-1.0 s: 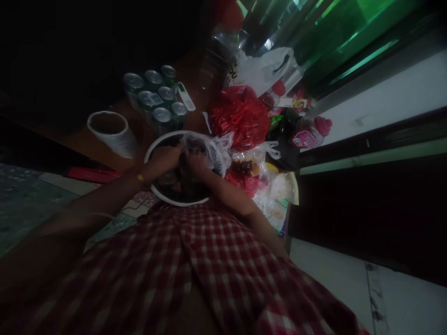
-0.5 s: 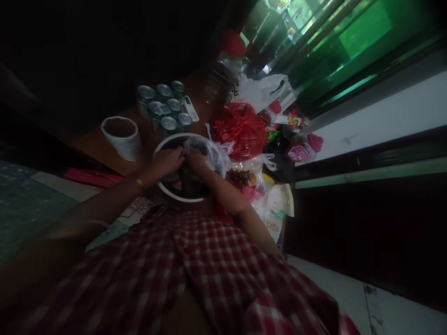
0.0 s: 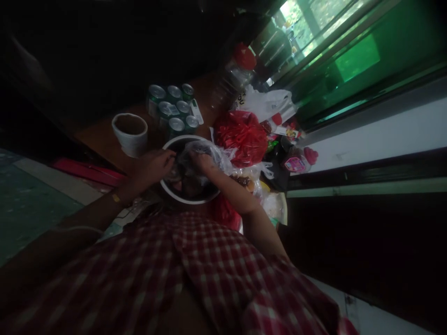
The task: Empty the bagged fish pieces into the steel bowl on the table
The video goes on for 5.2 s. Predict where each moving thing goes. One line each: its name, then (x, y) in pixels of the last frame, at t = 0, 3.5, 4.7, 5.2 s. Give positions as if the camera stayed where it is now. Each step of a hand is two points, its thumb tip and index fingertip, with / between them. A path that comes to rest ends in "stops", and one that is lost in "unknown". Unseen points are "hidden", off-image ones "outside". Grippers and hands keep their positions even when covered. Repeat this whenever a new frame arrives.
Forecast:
crumpled clear plastic bag: (210, 155) (223, 159) stops
thin translucent food bag: hidden (254, 185) (279, 215) (248, 226)
left hand: (172, 159)/(174, 156) (254, 178)/(250, 171) (281, 234)/(285, 215) (249, 211)/(250, 214)
right hand: (195, 160)/(192, 153) (265, 182)/(259, 184) (280, 236)/(276, 240) (261, 226)/(252, 225)

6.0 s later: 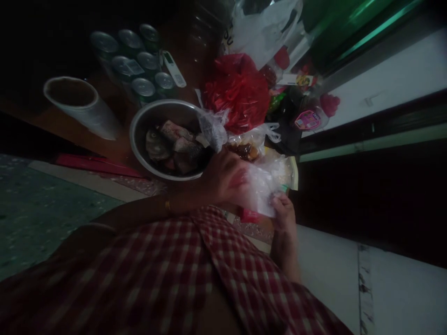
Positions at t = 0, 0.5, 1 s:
thin translucent food bag: (257, 186) (247, 185) (253, 192)
left hand: (249, 188)/(247, 175) (239, 179)/(233, 185) (234, 182)/(227, 188)
right hand: (267, 198)/(270, 202) (240, 199)/(237, 198) unknown

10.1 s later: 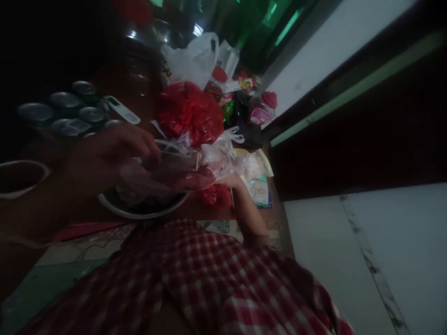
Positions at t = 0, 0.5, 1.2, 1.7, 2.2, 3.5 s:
thin translucent food bag: (189, 167) (197, 170) (174, 182) (228, 183) (232, 189) (231, 184)
left hand: (153, 170)/(141, 158) (187, 157)/(160, 154) (147, 237)/(158, 236) (213, 224)/(215, 233) (223, 186)/(220, 187) (230, 202)/(225, 202)
right hand: (203, 178)/(204, 163) (231, 166)/(219, 164) (192, 151)/(190, 152) (249, 149)/(251, 151) (246, 172)/(250, 172) (240, 156)/(240, 160)

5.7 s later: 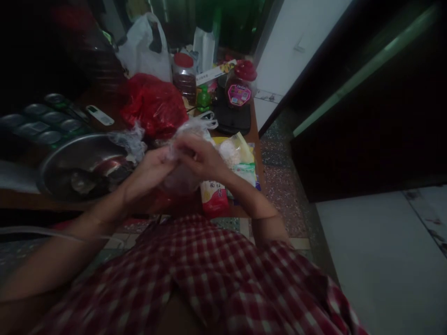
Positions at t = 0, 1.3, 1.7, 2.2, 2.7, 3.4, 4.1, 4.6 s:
thin translucent food bag: (182, 170) (107, 286) (77, 293) (49, 289) (131, 240) (209, 187) (212, 184) (207, 190)
left hand: (188, 160)/(179, 162) (79, 265)/(85, 264) (45, 268)/(39, 284) outside/(27, 270) (115, 207)/(139, 200) (201, 182)/(196, 181) (207, 170)/(207, 175) (207, 174)/(211, 175)
right hand: (179, 154)/(170, 147) (66, 302)/(71, 294) (42, 314)/(40, 262) (71, 292)/(65, 277) (127, 234)/(124, 238) (200, 178)/(199, 178) (212, 174)/(212, 174) (211, 175)/(204, 172)

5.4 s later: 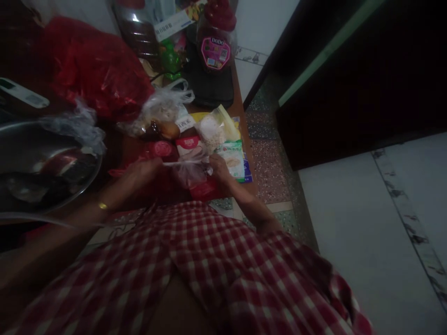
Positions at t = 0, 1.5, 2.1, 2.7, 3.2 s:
thin translucent food bag: (191, 177) (190, 175) (188, 173) (186, 173) (181, 173)
left hand: (157, 169)/(160, 170) (180, 168)/(181, 172) (180, 162)/(178, 167) (174, 163)/(175, 164) (171, 167)/(169, 166)
right hand: (201, 165)/(202, 169) (183, 171)/(185, 166) (183, 165)/(179, 163) (182, 169)/(173, 162) (191, 175)/(184, 172)

